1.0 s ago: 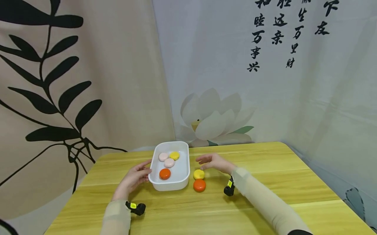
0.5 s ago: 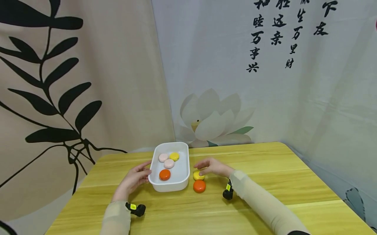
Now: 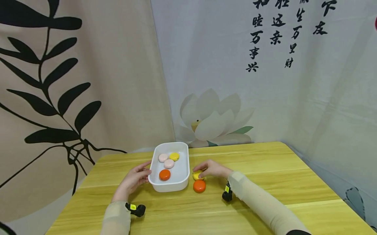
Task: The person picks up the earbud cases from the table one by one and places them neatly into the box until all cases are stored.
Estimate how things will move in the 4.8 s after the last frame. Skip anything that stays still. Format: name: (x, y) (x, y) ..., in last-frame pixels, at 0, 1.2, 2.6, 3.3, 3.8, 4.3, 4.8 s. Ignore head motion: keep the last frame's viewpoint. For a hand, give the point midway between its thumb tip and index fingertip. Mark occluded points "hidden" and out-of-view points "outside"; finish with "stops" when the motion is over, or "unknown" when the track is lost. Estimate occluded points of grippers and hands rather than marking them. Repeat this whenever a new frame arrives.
yellow round earbud case: (198, 176) (203, 173) (204, 171) (205, 163) (204, 160) (203, 158) (200, 154)
right hand: (192, 174) (198, 172) (198, 170) (200, 163) (199, 160) (198, 157) (195, 154)

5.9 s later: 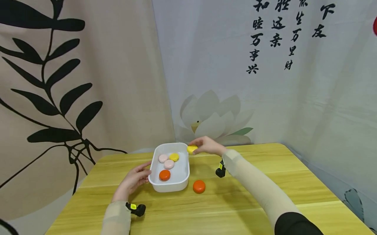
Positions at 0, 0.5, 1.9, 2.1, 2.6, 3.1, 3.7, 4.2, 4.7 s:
yellow round earbud case: (192, 149) (191, 149) (183, 147) (182, 147) (179, 148) (174, 150) (170, 150) (167, 151) (165, 151)
right hand: (187, 149) (185, 149) (178, 147) (177, 147) (174, 148) (169, 150) (164, 150) (162, 151) (160, 152)

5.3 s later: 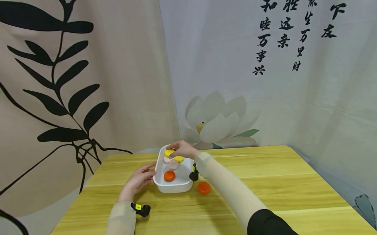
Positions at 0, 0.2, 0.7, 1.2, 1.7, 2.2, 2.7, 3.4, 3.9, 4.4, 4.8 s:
yellow round earbud case: (170, 153) (169, 155) (167, 156) (167, 158) (166, 158) (164, 155) (166, 159) (164, 163) (166, 170) stops
right hand: (164, 153) (163, 154) (161, 156) (161, 157) (161, 157) (159, 154) (160, 158) (160, 162) (161, 159) (166, 151) (173, 150)

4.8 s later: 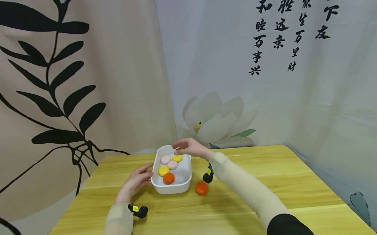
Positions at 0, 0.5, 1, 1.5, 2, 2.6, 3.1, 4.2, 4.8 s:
orange round earbud case: (201, 188) (201, 188) (201, 188) (201, 188) (201, 188) (201, 188) (202, 188) (202, 187) (201, 179)
right hand: (170, 150) (183, 159) (192, 171) (195, 180) (195, 185) (195, 189) (196, 190) (196, 187) (195, 179)

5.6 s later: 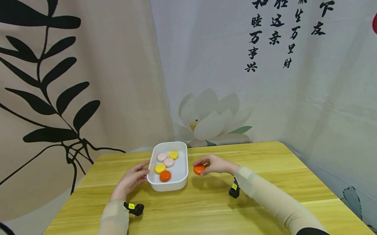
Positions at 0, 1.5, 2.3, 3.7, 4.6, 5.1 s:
orange round earbud case: (200, 170) (195, 163) (191, 161) (183, 158) (179, 155) (177, 154)
right hand: (194, 170) (189, 163) (185, 161) (177, 159) (173, 156) (172, 155)

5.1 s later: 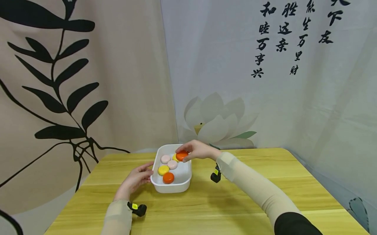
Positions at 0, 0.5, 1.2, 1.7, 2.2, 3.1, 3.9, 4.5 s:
orange round earbud case: (182, 156) (181, 156) (179, 158) (177, 159) (176, 159) (176, 159) (175, 163) (175, 166)
right hand: (176, 157) (175, 157) (173, 160) (172, 161) (171, 161) (170, 161) (171, 164) (171, 168)

